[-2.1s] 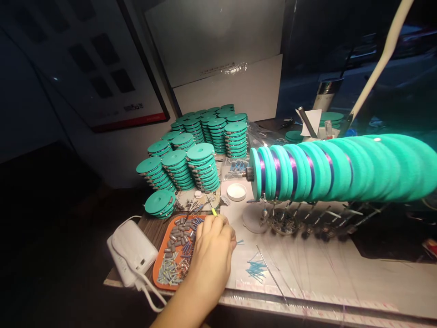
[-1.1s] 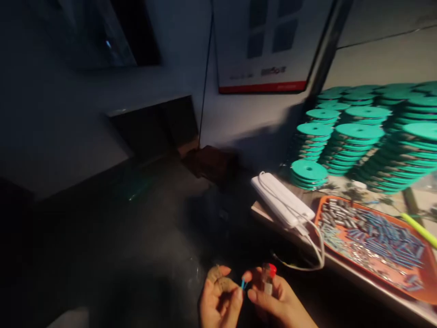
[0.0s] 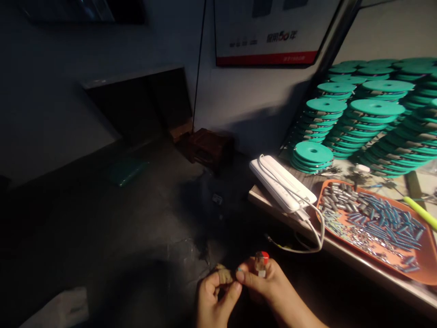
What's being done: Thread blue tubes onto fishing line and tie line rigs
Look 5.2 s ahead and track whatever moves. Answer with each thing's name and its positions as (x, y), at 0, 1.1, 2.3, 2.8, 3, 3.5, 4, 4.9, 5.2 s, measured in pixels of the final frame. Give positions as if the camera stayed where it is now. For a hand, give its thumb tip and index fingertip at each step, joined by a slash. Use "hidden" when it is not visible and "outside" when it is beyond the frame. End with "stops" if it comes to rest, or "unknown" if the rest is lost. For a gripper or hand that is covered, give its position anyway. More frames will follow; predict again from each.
bunch of thin blue tubes: hidden (233, 269) (229, 267) (225, 272) (225, 273) (226, 273) (231, 278) (235, 282) (236, 284)
lighter with red button: (261, 264) (263, 265) (260, 261) (241, 274) stops
left hand: (241, 280)/(242, 284) (239, 275)/(237, 275) (232, 273)/(227, 272) (229, 277)/(224, 279) (230, 278)/(224, 279) (229, 277)/(227, 281) (232, 280)/(232, 291) (234, 287)/(232, 299) unknown
right hand: (236, 272)/(241, 280) (238, 265)/(239, 275) (244, 259)/(242, 276) (240, 258)/(242, 280) (239, 259)/(243, 283) (240, 259)/(245, 283) (240, 259)/(247, 288) (240, 258)/(247, 280) (242, 259)/(248, 279)

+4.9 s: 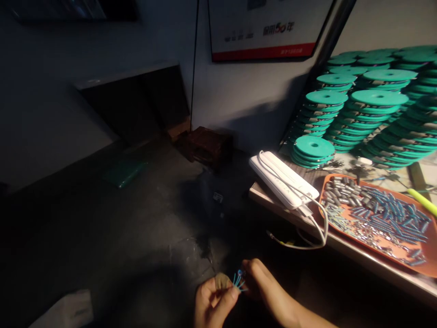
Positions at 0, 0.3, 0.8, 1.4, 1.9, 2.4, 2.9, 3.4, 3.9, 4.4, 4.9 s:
bunch of thin blue tubes: (238, 282) (239, 283) (241, 286) (238, 284) (238, 283) (250, 315) (244, 279) (242, 265) (240, 264) (237, 263) (235, 262)
lighter with red button: (243, 275) (243, 275) (243, 275) (244, 274) (247, 261) (254, 276) (261, 260) (266, 261) (267, 259) (269, 263) (271, 263)
right hand: (242, 257)/(250, 279) (244, 258)/(250, 277) (242, 259)/(250, 278) (245, 258)/(252, 279) (248, 245)/(248, 282) (245, 308)/(244, 321) (241, 283)/(247, 283) (239, 266)/(246, 274) (241, 261)/(245, 273) (240, 262)/(244, 273) (239, 264)/(245, 275)

